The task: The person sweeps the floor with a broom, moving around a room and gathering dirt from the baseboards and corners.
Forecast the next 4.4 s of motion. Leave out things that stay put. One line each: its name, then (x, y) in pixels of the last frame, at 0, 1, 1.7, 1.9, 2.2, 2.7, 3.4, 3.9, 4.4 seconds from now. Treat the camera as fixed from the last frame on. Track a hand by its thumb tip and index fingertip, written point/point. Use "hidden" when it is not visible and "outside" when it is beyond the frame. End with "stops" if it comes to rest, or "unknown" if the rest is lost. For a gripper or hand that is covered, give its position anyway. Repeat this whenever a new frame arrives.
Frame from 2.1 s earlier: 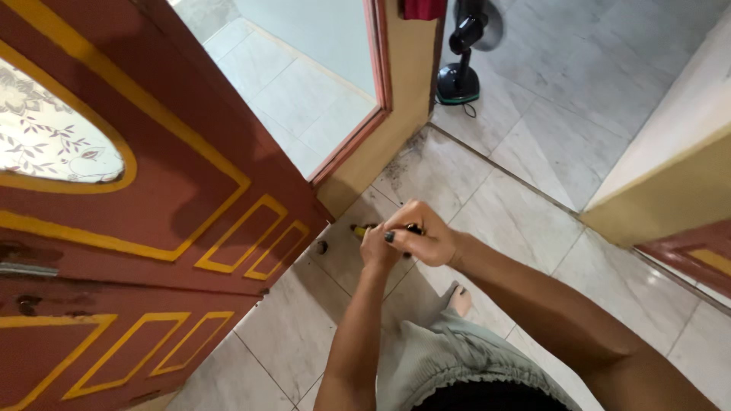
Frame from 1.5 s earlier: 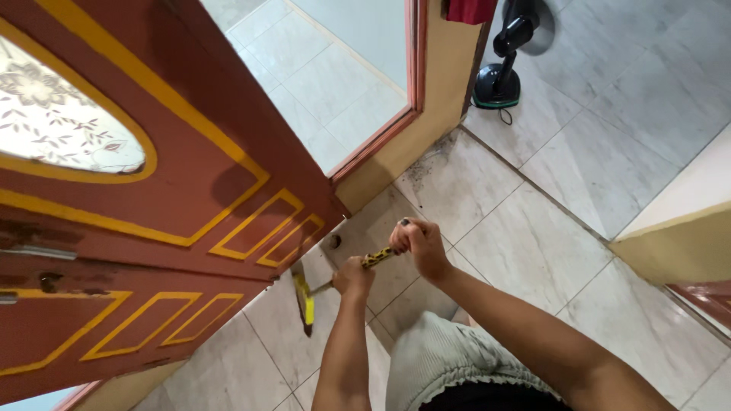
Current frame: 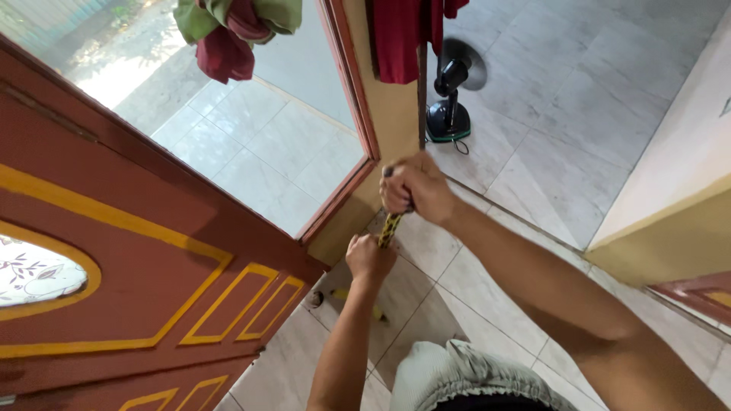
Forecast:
yellow broom with patterned handle: (385, 237) (422, 177) (492, 209) (469, 226) (494, 224) (662, 341) outside outside outside
left hand: (392, 238)/(383, 244) (448, 217)/(442, 223) (508, 253)/(517, 250) (495, 248)/(490, 246) (497, 237)/(493, 235) (658, 364)/(650, 363) outside outside outside
right hand: (393, 182)/(414, 194) (391, 150)/(396, 166) (463, 168)/(464, 190) (454, 195)/(465, 214) (540, 216)/(532, 242) (726, 321)/(711, 345) outside outside outside

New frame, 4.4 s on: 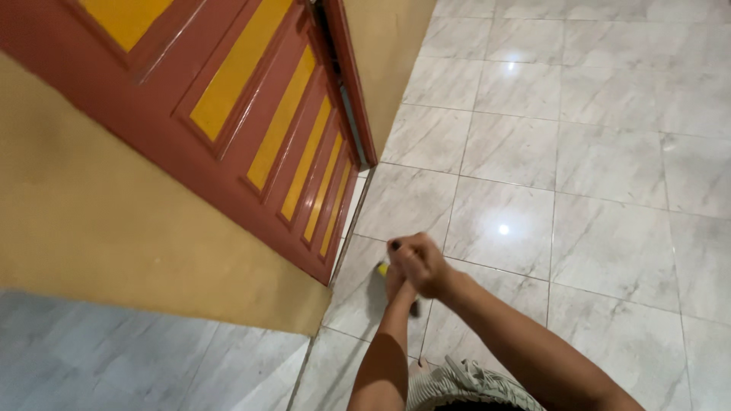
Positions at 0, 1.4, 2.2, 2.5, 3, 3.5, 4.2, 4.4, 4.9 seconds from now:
yellow broom with patterned handle: (395, 277) (455, 159) (477, 128) (439, 134) (438, 93) (412, 95) (405, 73) (399, 84) (414, 43)
left hand: (418, 261)/(417, 264) (458, 175)/(454, 181) (480, 148)/(474, 155) (433, 153)/(434, 161) (452, 108)/(451, 118) (416, 111)/(418, 124) (410, 97)/(411, 107) (419, 104)/(420, 114) (421, 70)/(421, 81)
right hand: (398, 244)/(413, 267) (494, 102)/(497, 131) (518, 70)/(515, 94) (453, 66)/(468, 85) (419, 52)/(433, 70) (421, 35)/(433, 51) (417, 1)/(430, 16) (398, 30)/(401, 43) outside

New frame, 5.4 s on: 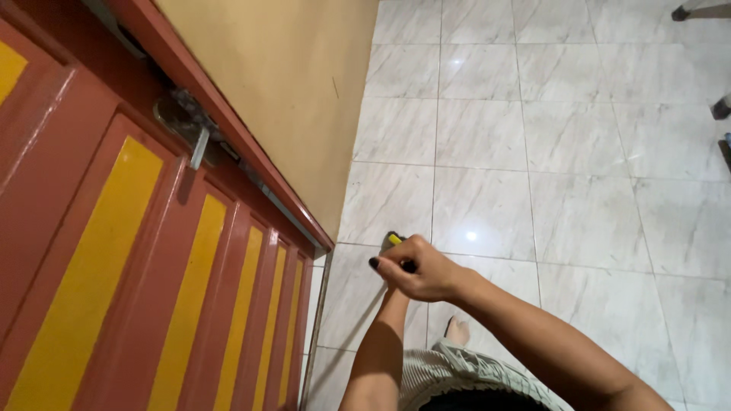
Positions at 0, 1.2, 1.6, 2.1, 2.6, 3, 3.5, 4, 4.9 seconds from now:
yellow broom with patterned handle: (407, 264) (429, 174) (413, 160) (414, 117) (439, 99) (421, 90) (458, 23) (460, 31) (446, 4)
left hand: (423, 241)/(429, 246) (425, 186)/(427, 197) (415, 171)/(408, 172) (415, 139)/(414, 154) (445, 126)/(437, 129) (422, 115)/(419, 129) (460, 54)/(459, 67) (459, 58)/(458, 69) (449, 35)/(443, 42)
right hand: (378, 261)/(400, 275) (462, 92)/(481, 123) (397, 126)/(402, 145) (431, 30)/(449, 54) (409, 49)/(418, 74) (439, 10)/(453, 27) outside outside outside

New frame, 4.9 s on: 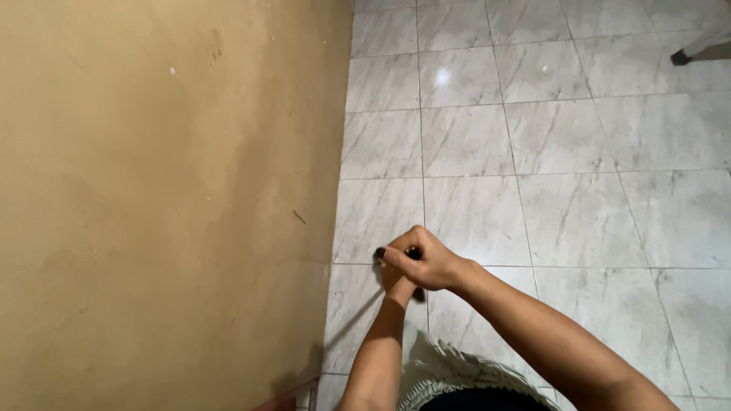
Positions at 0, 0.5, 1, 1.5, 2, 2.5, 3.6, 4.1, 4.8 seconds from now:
yellow broom with patterned handle: (411, 255) (390, 257) (405, 228) (366, 236) (344, 223) (382, 213) (396, 126) (413, 115) (432, 108)
left hand: (422, 252)/(414, 253) (394, 260)/(391, 269) (407, 232)/(401, 239) (370, 243)/(364, 247) (358, 225)/(356, 238) (403, 213)/(405, 222) (401, 149)/(401, 160) (416, 127)/(416, 135) (433, 132)/(431, 136)
right hand: (385, 250)/(400, 270) (400, 195)/(423, 219) (366, 218)/(380, 241) (332, 226)/(338, 245) (337, 161)/(358, 189) (341, 200)/(353, 221) (406, 41)/(428, 65) (389, 76)/(402, 95) (419, 62)/(424, 81)

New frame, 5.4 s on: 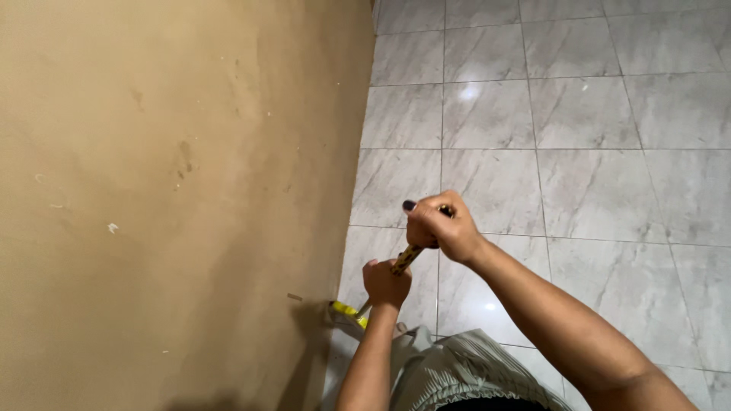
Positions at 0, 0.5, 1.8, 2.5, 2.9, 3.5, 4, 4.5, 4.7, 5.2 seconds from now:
yellow broom with patterned handle: (401, 264) (386, 214) (360, 202) (374, 176) (391, 112) (407, 112) (413, 86) (426, 72) (410, 51) (383, 59)
left hand: (402, 258)/(401, 273) (401, 218)/(402, 226) (392, 208)/(393, 212) (389, 188)/(386, 196) (401, 144)/(395, 145) (419, 132)/(420, 136) (414, 111)/(412, 120) (431, 102)/(426, 100) (415, 83)/(413, 92) (390, 87)/(388, 86)
right hand: (415, 206)/(434, 235) (341, 203)/(360, 225) (318, 180)/(332, 201) (363, 120)/(378, 146) (351, 69)/(366, 91) (389, 80)/(400, 88) (433, 10)/(449, 26) (410, 23)/(412, 41) outside (367, 11)/(375, 27)

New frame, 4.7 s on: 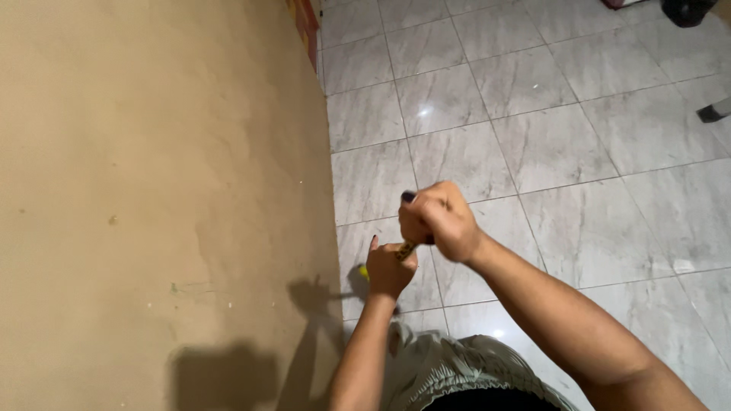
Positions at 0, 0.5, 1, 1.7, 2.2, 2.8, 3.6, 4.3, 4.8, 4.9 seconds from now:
yellow broom with patterned handle: (404, 251) (365, 236) (362, 217) (353, 201) (381, 185) (374, 146) (373, 104) (364, 59) (379, 66) (382, 54)
left hand: (409, 252)/(408, 260) (373, 238)/(370, 235) (373, 225)/(374, 233) (372, 209)/(371, 217) (401, 188)/(404, 192) (381, 162)/(381, 171) (377, 127)/(377, 135) (376, 89)/(375, 98) (394, 88)/(391, 95) (396, 82)/(393, 87)
right hand: (415, 208)/(436, 235) (340, 226)/(355, 243) (367, 165)/(380, 189) (354, 153)/(368, 177) (356, 159)/(362, 178) (387, 98)/(398, 117) (384, 41)/(396, 60) outside/(376, 5) (358, 25)/(361, 41) (356, 10)/(359, 27)

